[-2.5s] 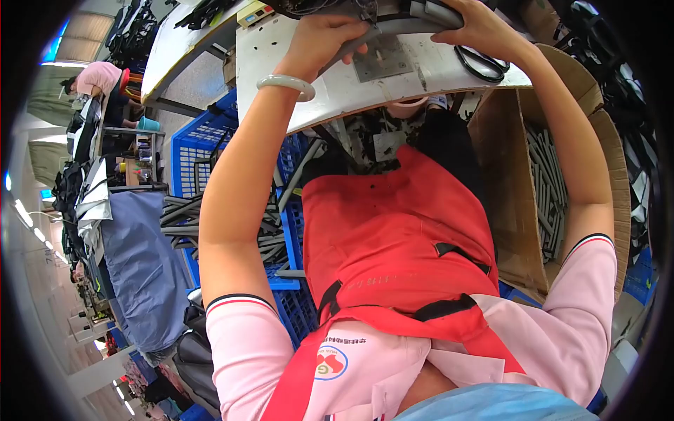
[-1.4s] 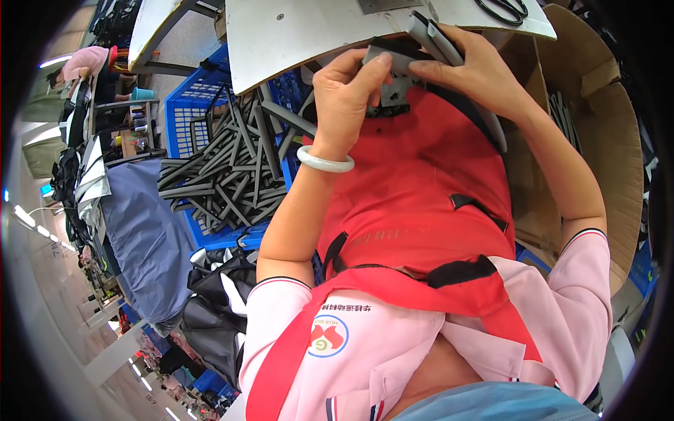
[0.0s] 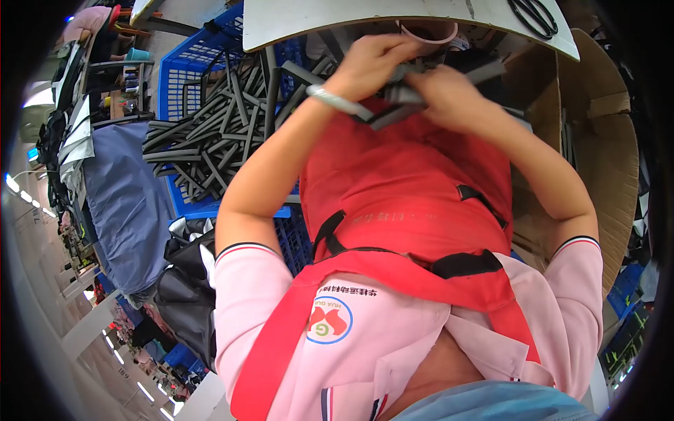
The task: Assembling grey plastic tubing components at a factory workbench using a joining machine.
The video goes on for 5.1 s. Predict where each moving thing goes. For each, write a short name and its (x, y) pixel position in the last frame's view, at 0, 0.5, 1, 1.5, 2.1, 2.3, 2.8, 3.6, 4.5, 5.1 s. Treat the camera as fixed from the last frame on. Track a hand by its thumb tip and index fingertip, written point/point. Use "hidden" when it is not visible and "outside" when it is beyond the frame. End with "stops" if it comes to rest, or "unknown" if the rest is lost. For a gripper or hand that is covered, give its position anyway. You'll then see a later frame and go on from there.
long chain of linked grey tubing: (353, 103) (406, 62) outside outside (357, 2) (431, 18) (430, 34) outside outside outside
bundle of grey tubing pieces: (442, 86) (487, 51) outside outside outside (495, 61) (524, 24) outside (600, 82) (556, 162)
left hand: (414, 49)/(415, 45) (419, 46)/(417, 53) outside outside outside outside (425, 37)/(421, 34) outside outside outside
right hand: (424, 100)/(409, 81) (466, 69)/(458, 29) outside outside (489, 7)/outside (416, 72)/(401, 49) (506, 41)/(501, 9) outside outside (554, 161)/(560, 159)

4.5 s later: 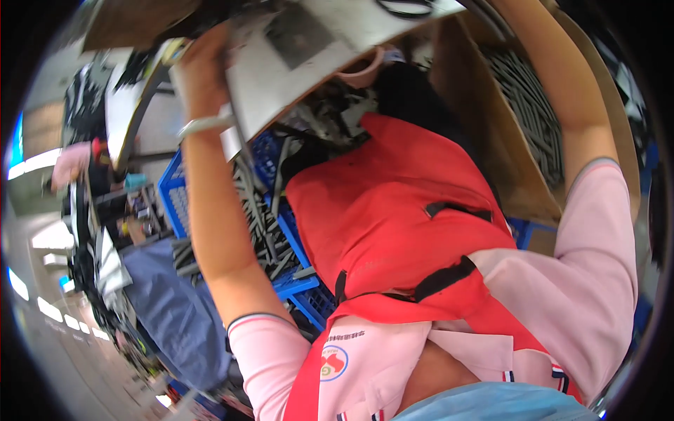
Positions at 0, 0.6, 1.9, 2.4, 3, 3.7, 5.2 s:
long chain of linked grey tubing: (232, 95) (236, 103) (344, 187) (319, 183) (363, 141) (354, 170) (347, 134)
bundle of grey tubing pieces: (490, 16) (526, 109) hidden hidden hidden hidden hidden
left hand: (228, 31)/(235, 28) (231, 96)/(234, 96) (484, 165)/(486, 158) (404, 184)/(398, 169) (290, 217)/(256, 215) (151, 236)/(144, 231) (333, 138)/(334, 136)
right hand: outside (522, 111)/(527, 103) (421, 190)/(398, 160) (516, 134)/(501, 116) (549, 61)/(528, 44) (521, 68)/(503, 55) (380, 112)/(361, 94)

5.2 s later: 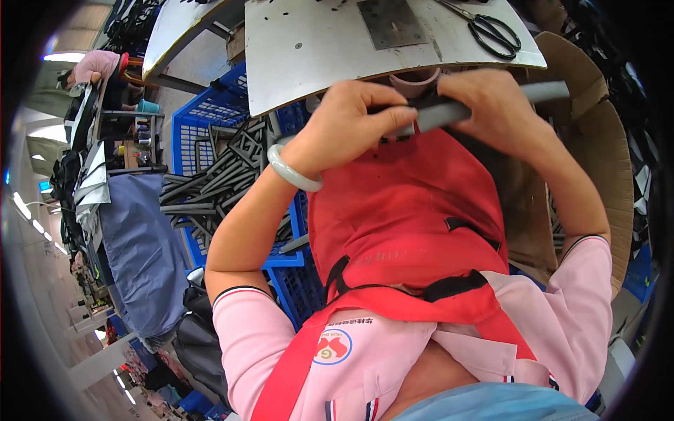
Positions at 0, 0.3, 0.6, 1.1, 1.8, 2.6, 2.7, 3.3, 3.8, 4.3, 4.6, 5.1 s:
long chain of linked grey tubing: (421, 120) (419, 50) (410, 19) (398, 6) (420, 83) (404, 27) (405, 21) (395, 4) (348, 82) (392, 80) (402, 48) (396, 9)
bundle of grey tubing pieces: hidden hidden hidden hidden (447, 95) (469, 23) (470, 19) (459, 2) (451, 82) (460, 57) (474, 30) outside
left hand: (414, 116)/(410, 116) (404, 50)/(402, 49) (398, 16)/(397, 21) (386, 3)/(385, 6) (444, 40)/(436, 42) (395, 27)/(390, 25) (395, 21)/(390, 19) outside/(383, 1) (389, 20)/(389, 30) (382, 86)/(382, 87) (390, 45)/(390, 44) (389, 5)/(386, 6)
right hand: (452, 115)/(445, 93) (448, 53)/(444, 33) (438, 24)/(434, 4) (433, 14)/outside (382, 137)/(373, 131) (451, 35)/(445, 7) (451, 31)/(447, 5) (443, 14)/outside (422, 84)/(411, 68) (452, 78)/(439, 49) (462, 47)/outside (452, 22)/outside

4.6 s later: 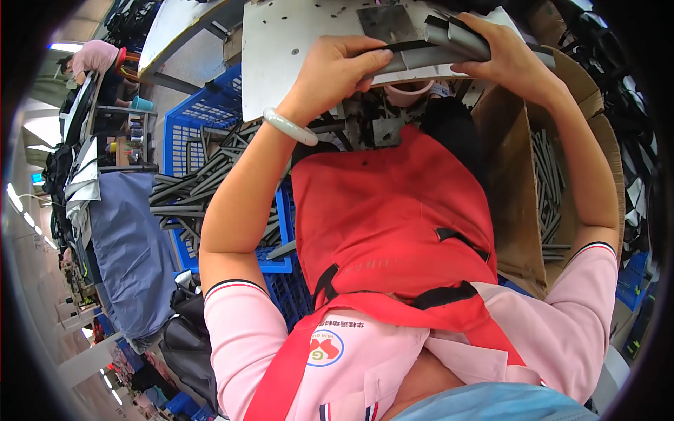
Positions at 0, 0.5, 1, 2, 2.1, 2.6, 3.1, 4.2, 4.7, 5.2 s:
long chain of linked grey tubing: (400, 60) (396, 19) (313, 68) (394, 56) (396, 40) (396, 18) (370, 11) (398, 72) (402, 19) (381, 14)
bundle of grey tubing pieces: (474, 44) (469, 13) outside (480, 38) (484, 29) (482, 16) (483, 9) (507, 49) (512, 22) (508, 19)
left hand: (389, 57)/(388, 56) (390, 15)/(387, 15) outside/(364, 3) (377, 53)/(375, 54) (382, 38)/(378, 38) (387, 14)/(384, 13) outside/(373, 7) (389, 66)/(391, 72) (387, 18)/(386, 18) (378, 5)/(383, 14)
right hand: (461, 61)/(455, 11) (452, 35)/outside (449, 9)/outside (475, 58)/(473, 13) (477, 47)/(477, 5) (475, 37)/outside (469, 21)/outside (499, 68)/(490, 40) (493, 38)/(489, 23) (491, 27)/(482, 9)

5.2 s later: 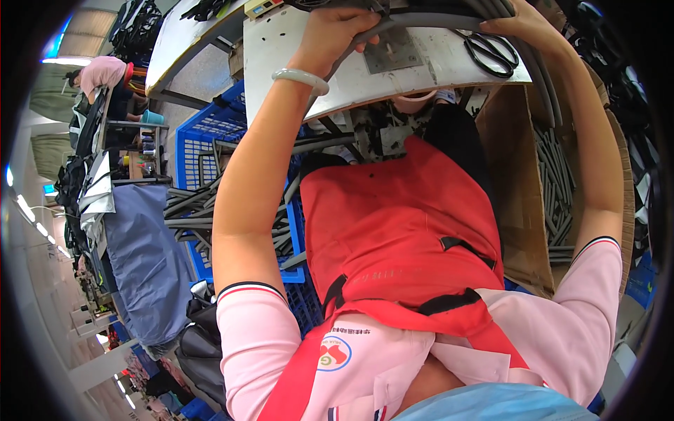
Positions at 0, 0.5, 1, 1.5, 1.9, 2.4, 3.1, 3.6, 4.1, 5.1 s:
long chain of linked grey tubing: (377, 26) (377, 136) (399, 114) (393, 51) (382, 37) (378, 35) (324, 79) (322, 89) (324, 82) (431, 212)
bundle of grey tubing pieces: (505, 21) (458, 138) (492, 77) (512, 45) (501, 30) (501, 24) (556, 106) (561, 203) (554, 202) hidden
left hand: (373, 17)/(380, 26) (436, 71)/(425, 73) (382, 114)/(384, 117) (377, 49)/(378, 49) (371, 34)/(372, 34) (371, 27)/(370, 27) (348, 36)/(352, 40) (323, 66)/(323, 68) (321, 67)/(320, 68) (435, 210)/(436, 203)
right hand: (488, 32)/(479, 13) (421, 140)/(411, 128) (487, 98)/(478, 60) (500, 64)/(492, 43) (489, 43)/(487, 31) (488, 34)/(485, 20) (533, 58)/(527, 33) (559, 193)/(566, 187) (568, 179)/(577, 170) (490, 213)/(476, 213)

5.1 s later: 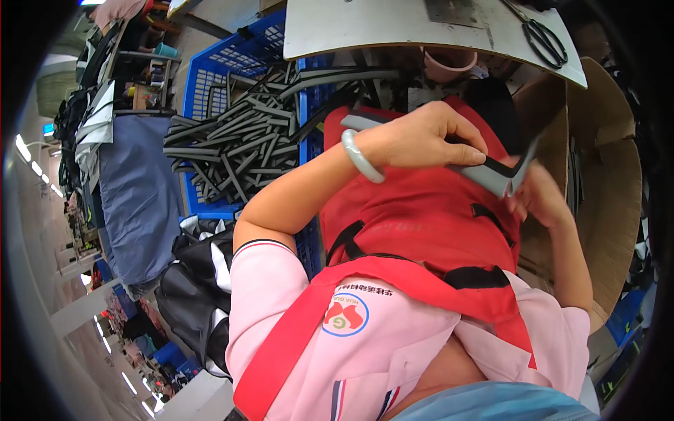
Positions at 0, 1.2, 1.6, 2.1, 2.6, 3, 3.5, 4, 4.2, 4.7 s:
long chain of linked grey tubing: (463, 164) (461, 27) outside outside outside (472, 46) (389, 76) (456, 6) outside outside
bundle of grey tubing pieces: hidden hidden hidden hidden outside (483, 67) (495, 50) (518, 21) (519, 13) outside
left hand: (475, 158)/(473, 154) (454, 21)/(447, 20) outside outside outside (477, 25)/(468, 25) (453, 44)/(462, 48) outside/(441, 2) outside outside
right hand: (520, 180)/(502, 179) (482, 41)/(484, 29) (492, 15)/outside outside (514, 12)/outside (423, 88)/(417, 81) (492, 65)/(502, 40) (497, 25)/(502, 1) (497, 16)/outside outside

